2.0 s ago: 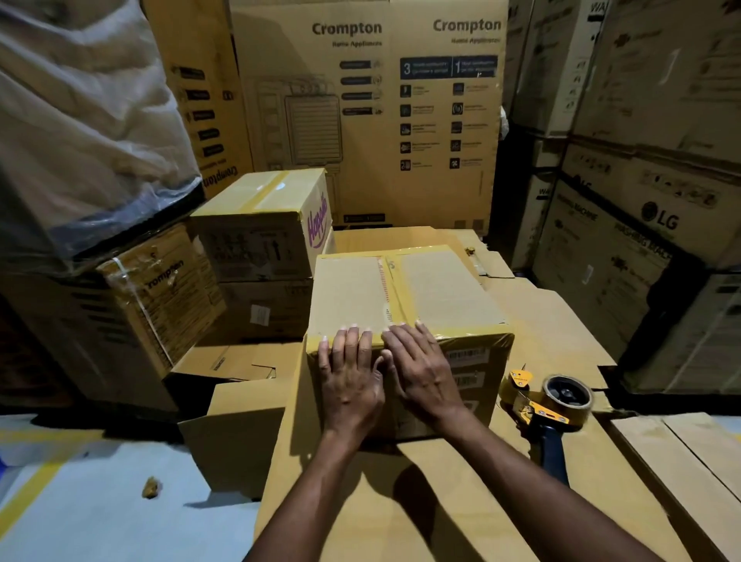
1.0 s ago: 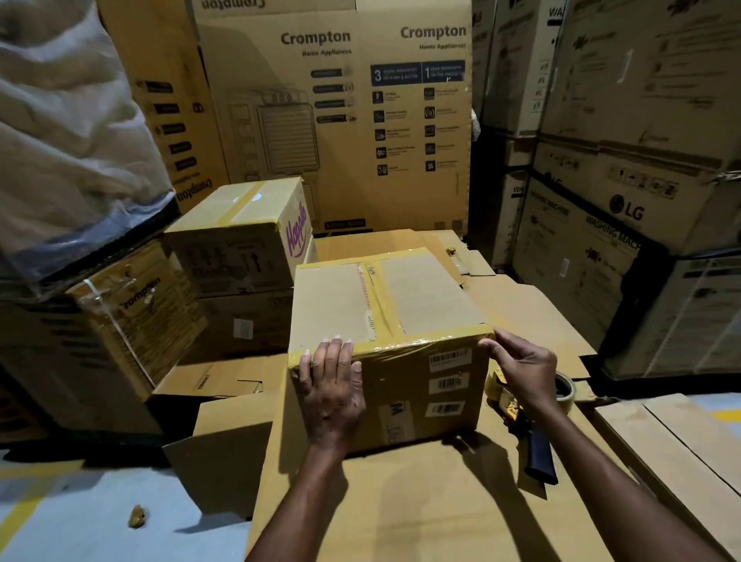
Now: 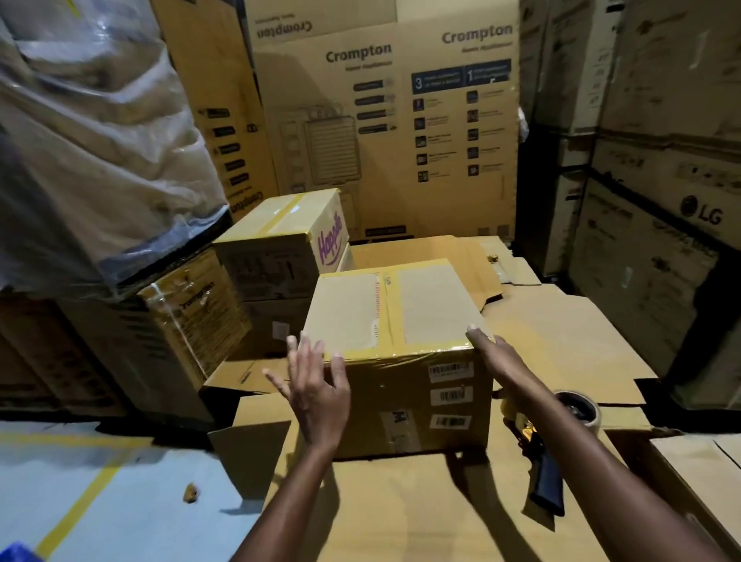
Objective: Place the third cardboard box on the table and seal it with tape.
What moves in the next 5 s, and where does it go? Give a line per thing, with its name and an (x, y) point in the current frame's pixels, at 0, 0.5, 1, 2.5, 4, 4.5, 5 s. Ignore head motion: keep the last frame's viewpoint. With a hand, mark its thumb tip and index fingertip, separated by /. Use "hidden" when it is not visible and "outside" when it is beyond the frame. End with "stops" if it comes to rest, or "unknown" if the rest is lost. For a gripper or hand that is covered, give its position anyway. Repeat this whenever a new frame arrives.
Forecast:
taped cardboard box with barcode labels: (396, 350) (408, 354) (401, 314) (335, 151) (319, 191) stops
left hand: (336, 353)/(323, 338) (330, 346)/(300, 353) (266, 310)/(245, 307) (159, 147)/(154, 153) (229, 207)/(201, 196) (282, 328)/(290, 326) (334, 458)/(361, 441)
right hand: (470, 325)/(484, 337) (455, 337)/(456, 350) (396, 314)/(401, 323) (228, 132)/(258, 134) (293, 198)/(306, 206) (328, 361)/(351, 357) (379, 502)/(413, 487)

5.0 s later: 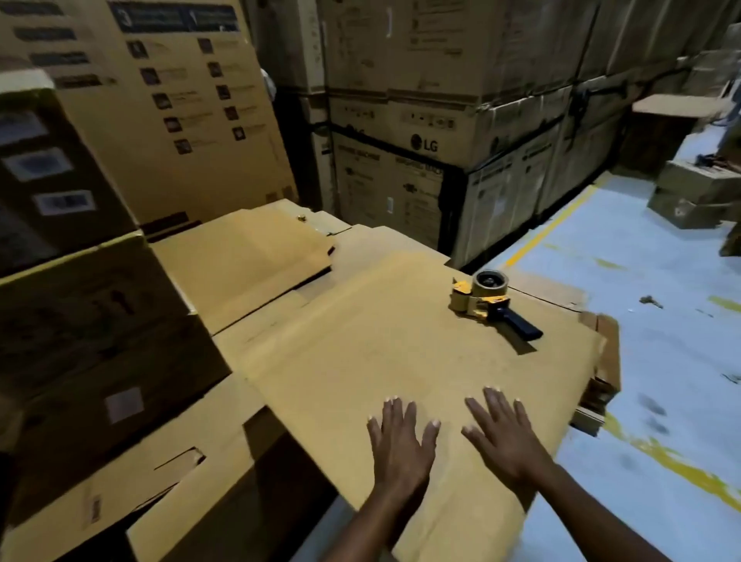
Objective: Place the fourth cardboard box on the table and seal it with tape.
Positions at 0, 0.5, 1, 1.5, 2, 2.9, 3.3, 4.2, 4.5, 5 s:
plain worn cardboard box: (550, 293) (550, 293) (550, 293) (550, 293) (550, 293) (539, 294) (559, 279) (598, 135) (592, 80) (585, 107)
left hand: (433, 419)/(408, 399) (478, 428)/(437, 402) (475, 375)/(469, 388) (591, 259)/(577, 256) (580, 282)/(560, 282) (565, 306)/(552, 329) (552, 279)/(546, 289) (579, 159)/(547, 157) (573, 135)/(542, 118) (611, 169)/(589, 128)
right hand: (468, 423)/(471, 394) (491, 426)/(480, 393) (520, 377)/(509, 379) (588, 261)/(579, 261) (594, 273)/(587, 266) (571, 292)/(579, 286) (579, 257)/(581, 269) (659, 140)/(663, 131) (652, 132)/(638, 135) (622, 203)/(615, 194)

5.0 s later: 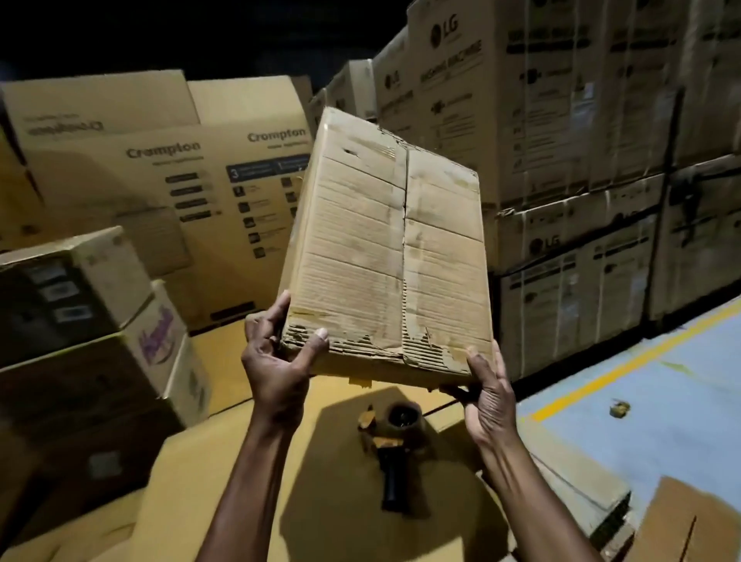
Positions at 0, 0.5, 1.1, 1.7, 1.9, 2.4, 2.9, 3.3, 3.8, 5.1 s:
plain worn cardboard box: (391, 253) (224, 338) (239, 475) (242, 474) (244, 467) (234, 469) (233, 468) (246, 469) (260, 473) (304, 464)
tape dispenser gun: (391, 443) (391, 443) (391, 443) (391, 443) (391, 443) (392, 442) (390, 436) (338, 376) (307, 371) (278, 338)
left hand: (329, 332)/(291, 293) (67, 471)/(11, 441) outside/(89, 538) (166, 523)/(168, 496) (199, 493)/(207, 478) (205, 486)/(210, 476) (205, 488)/(209, 475) (202, 461)/(186, 450) (166, 465)/(117, 476) (210, 402)/(218, 415)
right hand: (467, 356)/(488, 340) (292, 422)/(334, 390) (267, 478)/(310, 454) (280, 475)/(309, 459) (333, 457)/(346, 452) (378, 489)/(376, 490) (363, 458)/(365, 461) (302, 418)/(309, 417) (266, 417)/(283, 416) (251, 372)/(259, 369)

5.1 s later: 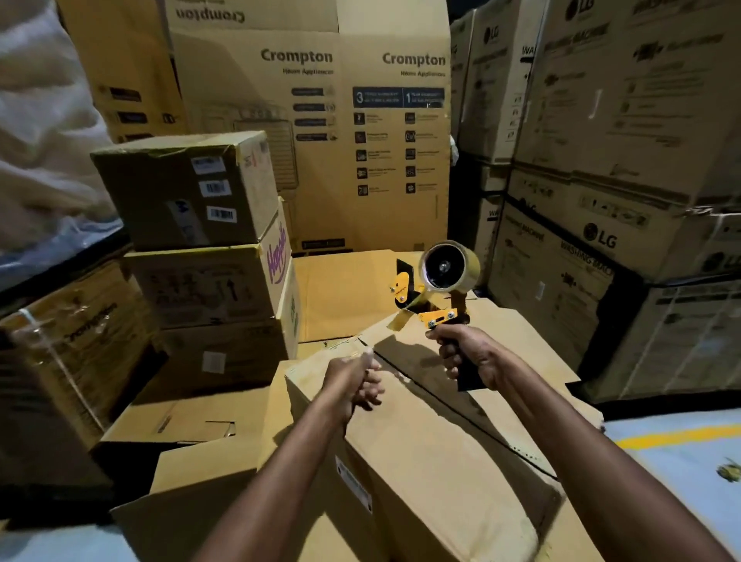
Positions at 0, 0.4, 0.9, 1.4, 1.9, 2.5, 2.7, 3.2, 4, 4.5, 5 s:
tape dispenser gun: (440, 301) (402, 303) (388, 316) (396, 318) (388, 328) (383, 331) (380, 331) (408, 352) (406, 351) (447, 382) (460, 390)
left hand: (370, 354)/(377, 371) (362, 322)/(369, 340) (350, 331)/(351, 330) (357, 313)/(353, 321) (350, 336)/(342, 332) (343, 342)/(353, 347) (340, 341)/(350, 348) (347, 340)/(346, 348) (367, 353)/(372, 338) (389, 368)/(390, 347) (402, 388)/(407, 370)
right hand: (429, 337)/(446, 339) (397, 338)/(405, 342) (389, 347)/(396, 354) (400, 349)/(407, 355) (392, 360)/(399, 365) (392, 368)/(397, 371) (388, 368)/(399, 371) (422, 392)/(434, 393) (426, 394)/(440, 394) (473, 434)/(492, 439) (492, 447)/(508, 452)

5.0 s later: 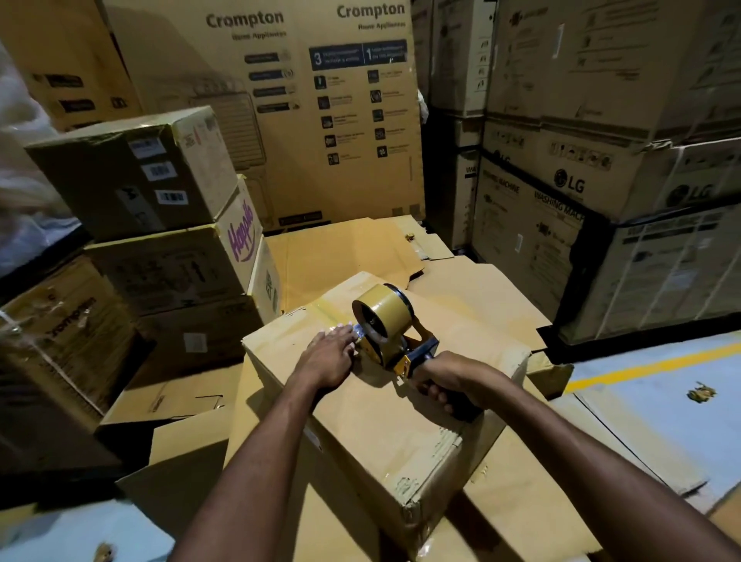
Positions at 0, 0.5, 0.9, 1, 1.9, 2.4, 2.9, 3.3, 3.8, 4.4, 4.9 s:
plain worn cardboard box: (382, 400) (383, 398) (363, 380) (357, 373) (365, 373) (380, 379) (405, 382) (418, 383) (406, 381) (380, 388) (360, 382)
tape dispenser gun: (391, 337) (433, 365) (404, 347) (394, 337) (431, 359) (434, 362) (483, 402) (465, 409) (478, 423) (517, 426) (492, 419)
left hand: (347, 343)/(355, 326) (354, 344)/(357, 327) (368, 352)/(376, 344) (365, 351)/(366, 339) (375, 359)/(379, 334) (415, 412)/(392, 360) (426, 404)/(406, 352) (437, 412)/(404, 351) (426, 418)/(400, 347) (357, 425)/(363, 355) (321, 425)/(327, 367)
right hand: (415, 383)/(426, 385) (463, 422)/(469, 431) (429, 398)/(430, 405) (417, 388)/(417, 395) (460, 418)/(472, 420) (459, 420)/(471, 424) (521, 476)/(527, 473) (500, 472)/(499, 479) (474, 497)/(495, 498) (491, 472)/(518, 480) (461, 427)/(457, 459)

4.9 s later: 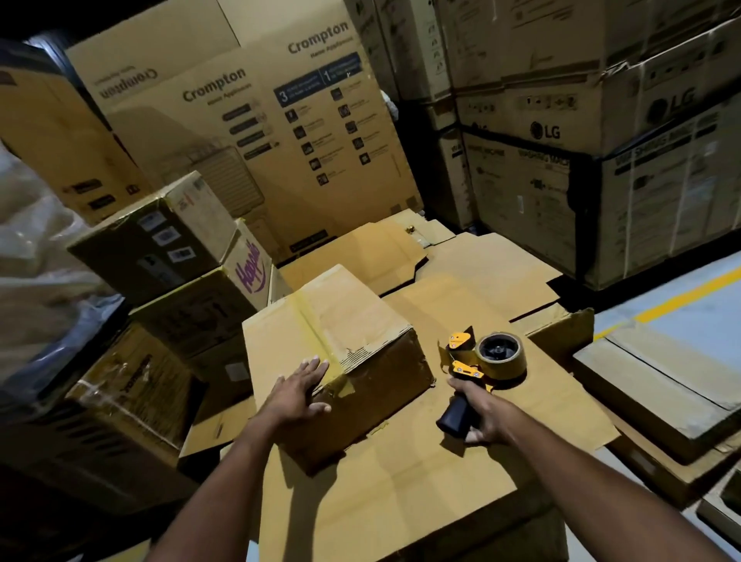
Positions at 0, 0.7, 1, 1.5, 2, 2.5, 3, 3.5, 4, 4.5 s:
left hand: (327, 407)/(324, 359) (321, 384)/(326, 361) (326, 382)/(327, 361) (334, 380)/(327, 360) (342, 394)/(325, 359) (333, 393)/(324, 363) (309, 341)/(309, 327) (307, 335)/(307, 321) (299, 319)/(297, 307) (300, 305)/(298, 295)
right hand: (445, 382)/(449, 411) (351, 390)/(353, 407) (346, 390)/(347, 402) (350, 391)/(352, 404) (367, 381)/(376, 383) (354, 372)/(356, 357) (322, 351)/(349, 328) (311, 318)/(339, 307) (307, 314)/(331, 299) (303, 300)/(334, 282)

